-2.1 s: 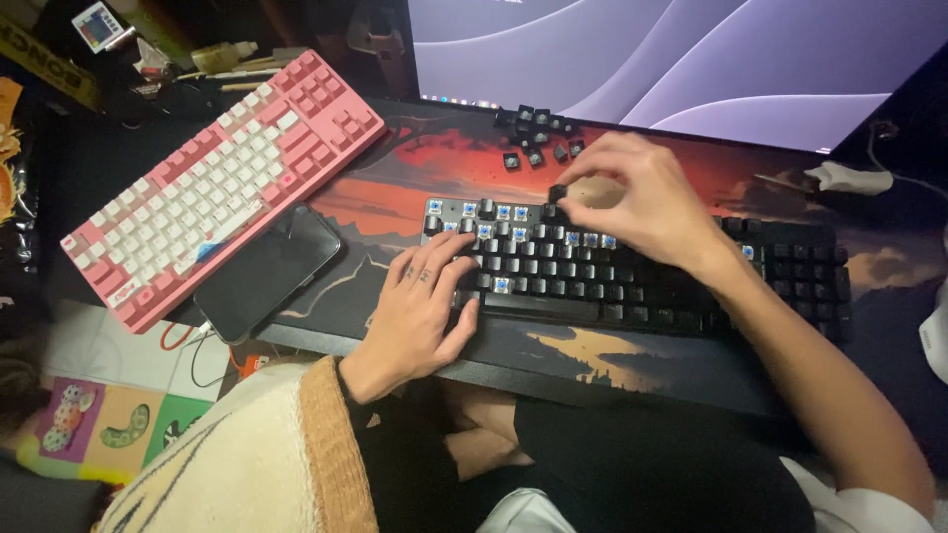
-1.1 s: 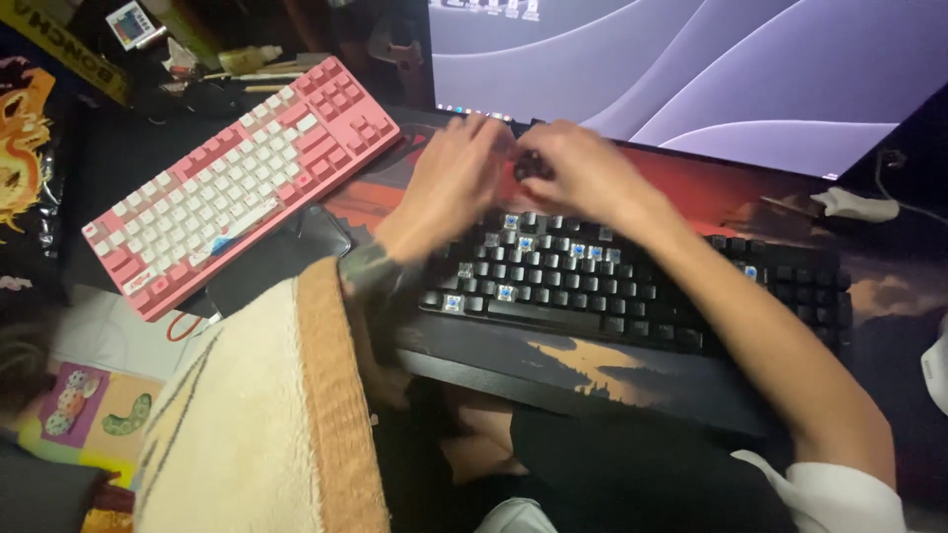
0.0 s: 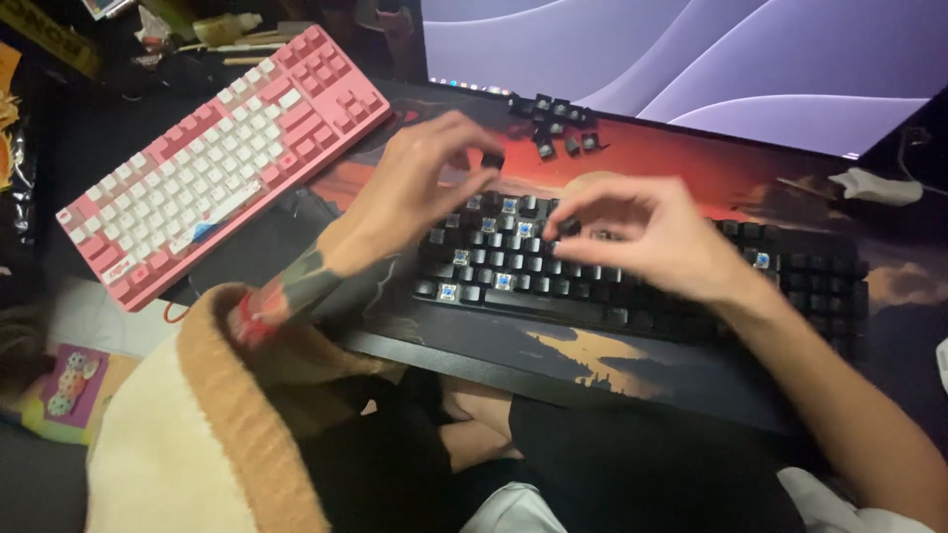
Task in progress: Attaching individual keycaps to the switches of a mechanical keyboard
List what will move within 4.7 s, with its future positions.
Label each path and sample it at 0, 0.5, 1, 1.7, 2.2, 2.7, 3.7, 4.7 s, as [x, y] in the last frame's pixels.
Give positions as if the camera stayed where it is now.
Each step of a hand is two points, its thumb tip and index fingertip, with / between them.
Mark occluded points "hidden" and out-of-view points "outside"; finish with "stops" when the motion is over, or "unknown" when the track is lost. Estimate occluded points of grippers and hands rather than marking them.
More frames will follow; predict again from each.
black keycap: [569, 228] [483, 278] [484, 277] hidden hidden hidden hidden hidden
black keycap: [492, 158] [463, 229] [453, 225] hidden hidden hidden hidden hidden
black keycap: hidden hidden hidden hidden [576, 140] [562, 181] [560, 208] [555, 233]
left hand: [492, 176]/[502, 156] [460, 244]/[469, 221] [452, 238]/[461, 213] [446, 227]/[456, 215] [448, 228]/[456, 221] [546, 228]/[550, 151] [514, 232]/[549, 201] [549, 251]/[558, 223]
right hand: [561, 256]/[549, 226] [518, 296]/[497, 284] [509, 288]/[493, 274] [543, 205]/[539, 203] [569, 157]/[565, 138] [559, 197]/[558, 167] [613, 231]/[584, 210] [582, 241]/[585, 214]

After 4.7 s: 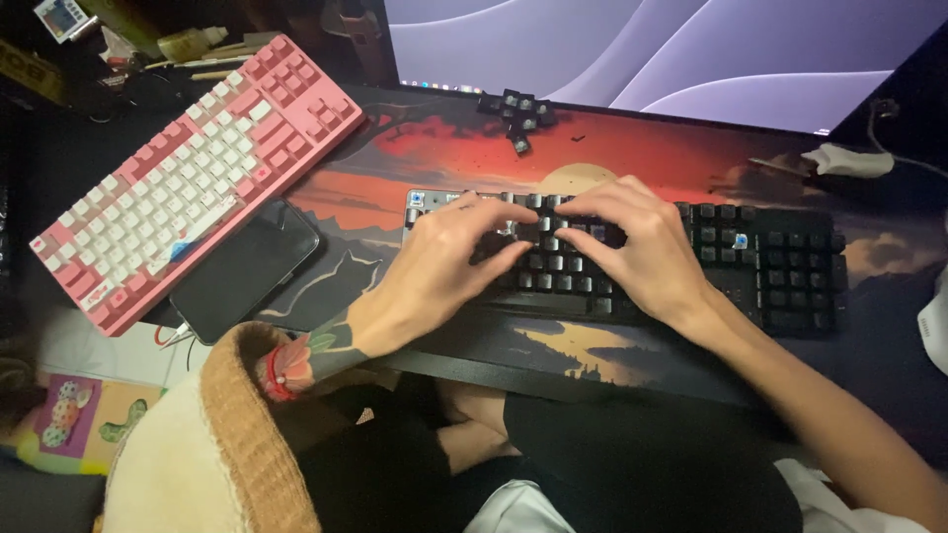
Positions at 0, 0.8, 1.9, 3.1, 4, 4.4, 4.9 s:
black keycap: hidden hidden [581, 98] [648, 178] [588, 209] hidden hidden
black keycap: hidden hidden hidden hidden [524, 139] [529, 177] [555, 182]
left hand: [525, 249]/[531, 220] [597, 238]/[601, 213] [607, 237]/[594, 230] [581, 183]/[582, 170] [523, 151]/[537, 134] [531, 194]/[538, 153] [555, 200]/[551, 172]
right hand: [558, 236]/[559, 209] [708, 117]/[675, 103] [585, 101]/[564, 80] [651, 196]/[634, 169] [585, 224]/[585, 210] [550, 202]/[541, 167] [560, 189]/[558, 161]

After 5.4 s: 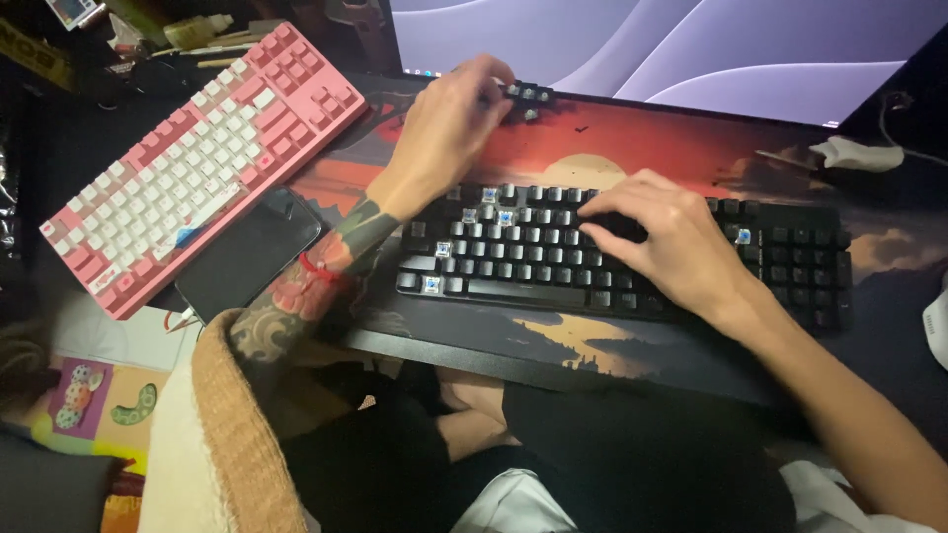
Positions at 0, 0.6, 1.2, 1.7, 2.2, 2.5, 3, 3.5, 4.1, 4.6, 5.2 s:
black keycap: hidden [512, 126] [481, 196] [426, 164] [419, 179] [420, 180] [417, 184] hidden hidden hidden hidden
black keycap: hidden hidden [536, 98] [565, 143] [549, 197] [545, 194] [486, 175] [470, 187] hidden hidden hidden
black keycap: hidden hidden hidden hidden hidden hidden hidden hidden hidden [480, 170] [492, 198]
left hand: [507, 105]/[506, 85] [511, 135]/[517, 115] [477, 212]/[491, 187] [428, 186]/[440, 139] [413, 192]/[441, 159] [406, 193]/[438, 158] [400, 196]/[436, 158] [393, 196]/[439, 152] [473, 107]/[479, 79] [481, 189]/[502, 139] [488, 203]/[521, 145]
right hand: [585, 238]/[582, 214] [581, 252]/[584, 228] [533, 104]/[542, 81] [560, 157]/[551, 131] [553, 215]/[540, 166] [548, 208]/[535, 180] [496, 187]/[474, 170] [501, 206]/[475, 189] [487, 206]/[483, 182] [538, 218]/[548, 223] [508, 224]/[507, 189]

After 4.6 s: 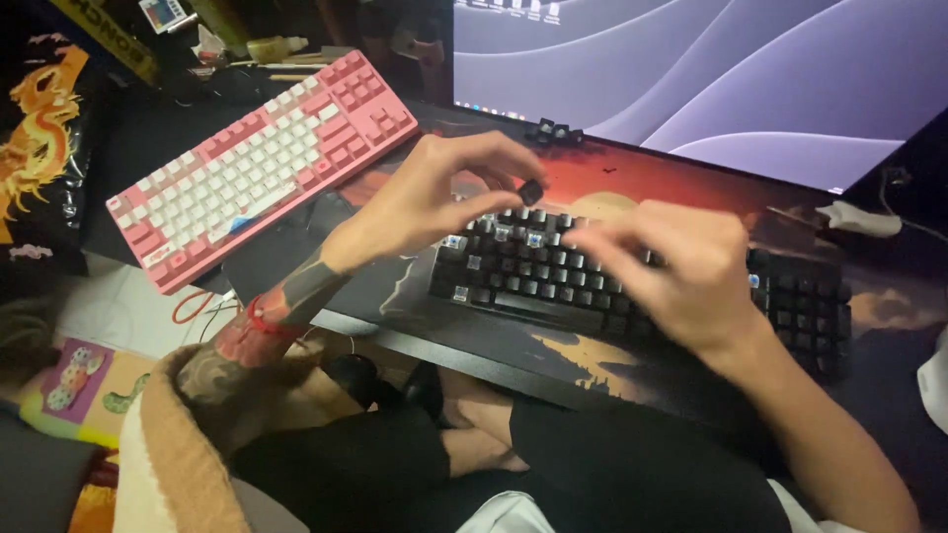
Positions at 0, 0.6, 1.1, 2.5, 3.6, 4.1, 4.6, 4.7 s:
black keycap: [530, 191] [538, 217] [534, 230] hidden hidden hidden hidden hidden
black keycap: hidden hidden hidden [531, 132] [498, 211] [503, 224] hidden hidden
black keycap: hidden hidden hidden hidden hidden [581, 139] [585, 196] [587, 203]
left hand: [529, 208]/[553, 167] [533, 221]/[569, 173] [533, 178]/[540, 148] [526, 152]/[544, 118] [484, 221]/[523, 185] [492, 233]/[531, 200] [496, 236]/[518, 212] [493, 234]/[518, 208]
right hand: [577, 237]/[586, 243] [549, 241]/[552, 210] [534, 240]/[541, 230] [581, 180]/[583, 155] [555, 148]/[557, 134] [567, 147]/[549, 108] [598, 196]/[580, 184] [593, 217]/[582, 190]

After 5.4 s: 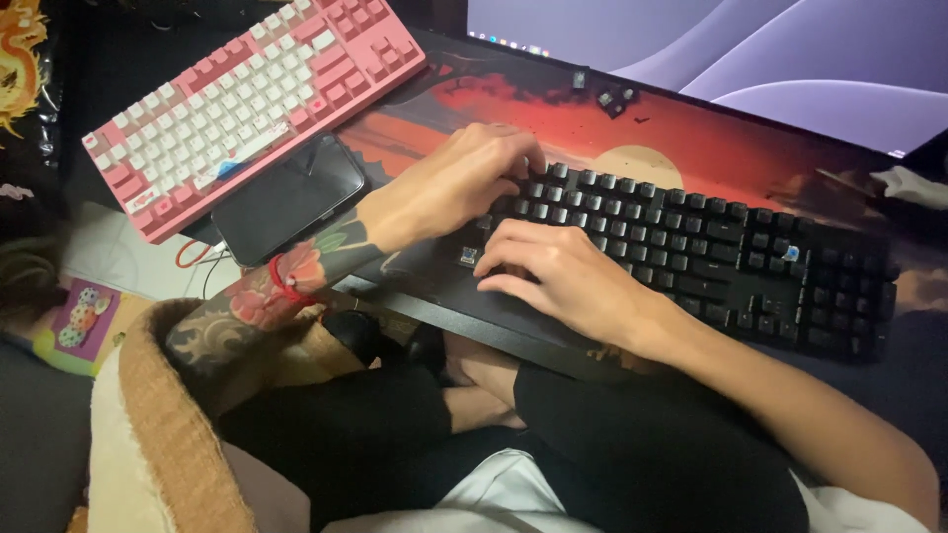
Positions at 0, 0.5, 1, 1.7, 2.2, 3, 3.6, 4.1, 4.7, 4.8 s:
black keycap: [486, 261] [481, 255] [473, 252] [460, 249] [461, 245] [468, 251] stops
wide black keycap: [579, 80] [579, 80] [579, 80] [579, 80] [579, 80] [579, 80] [579, 80] [514, 134] [467, 178] [460, 184]
left hand: [511, 194]/[529, 176] [518, 196]/[527, 184] [423, 290]/[442, 274] [456, 259]/[450, 237] [408, 255]/[428, 234] [406, 180]/[435, 154] [435, 197]/[442, 162] [456, 183]/[462, 142] [454, 196]/[459, 162] [454, 195]/[457, 166]
right hand: [482, 281]/[477, 276] [473, 276]/[464, 242] [455, 264]/[450, 229] [455, 270]/[463, 252] [457, 257]/[460, 250] [483, 276]/[477, 252] [562, 96]/[599, 65] [528, 138]/[507, 104] [510, 169]/[491, 150] [486, 206]/[468, 181]

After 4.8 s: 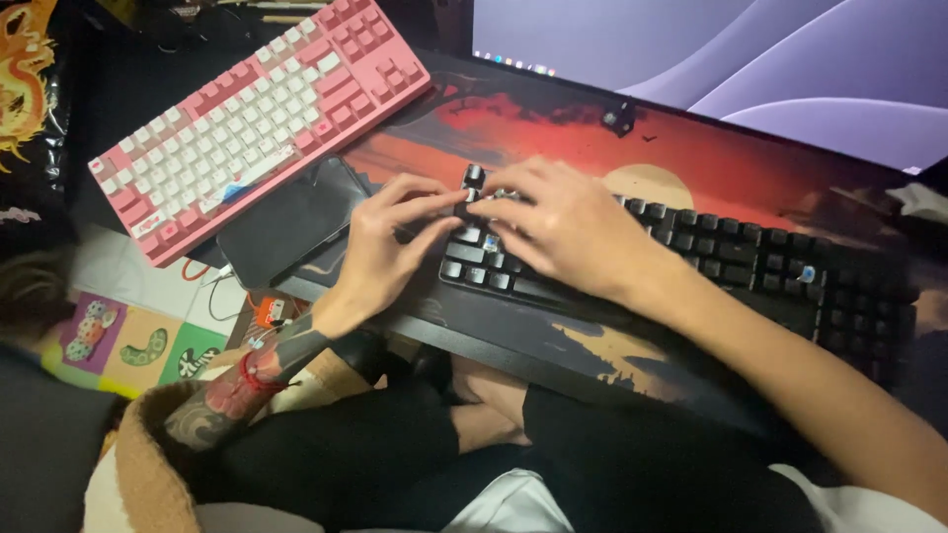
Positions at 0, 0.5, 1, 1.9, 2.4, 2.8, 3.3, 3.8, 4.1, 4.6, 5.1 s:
black keycap: hidden hidden hidden [559, 194] [526, 186] [511, 184] stops
black keycap: hidden hidden hidden [652, 132] [652, 132] [647, 134] [645, 130] [597, 195] [587, 208] [502, 238] hidden
left hand: [461, 222]/[465, 193] [465, 226]/[465, 200] [460, 219]/[462, 202] [516, 235]/[513, 201] [524, 203]/[529, 177] [509, 195]/[524, 165] [505, 192]/[524, 169] [508, 192]/[531, 177] [508, 194]/[528, 179] [494, 177]/[534, 147] [493, 170]/[518, 174]
right hand: [494, 232]/[476, 207] [478, 242]/[471, 217] [464, 265]/[469, 218] [576, 196]/[554, 173] [523, 201]/[528, 172] [652, 122]/[640, 113] [631, 143]/[638, 122] [571, 219]/[590, 187] [557, 238]/[579, 199] [499, 259]/[494, 231] [484, 272]/[494, 246]

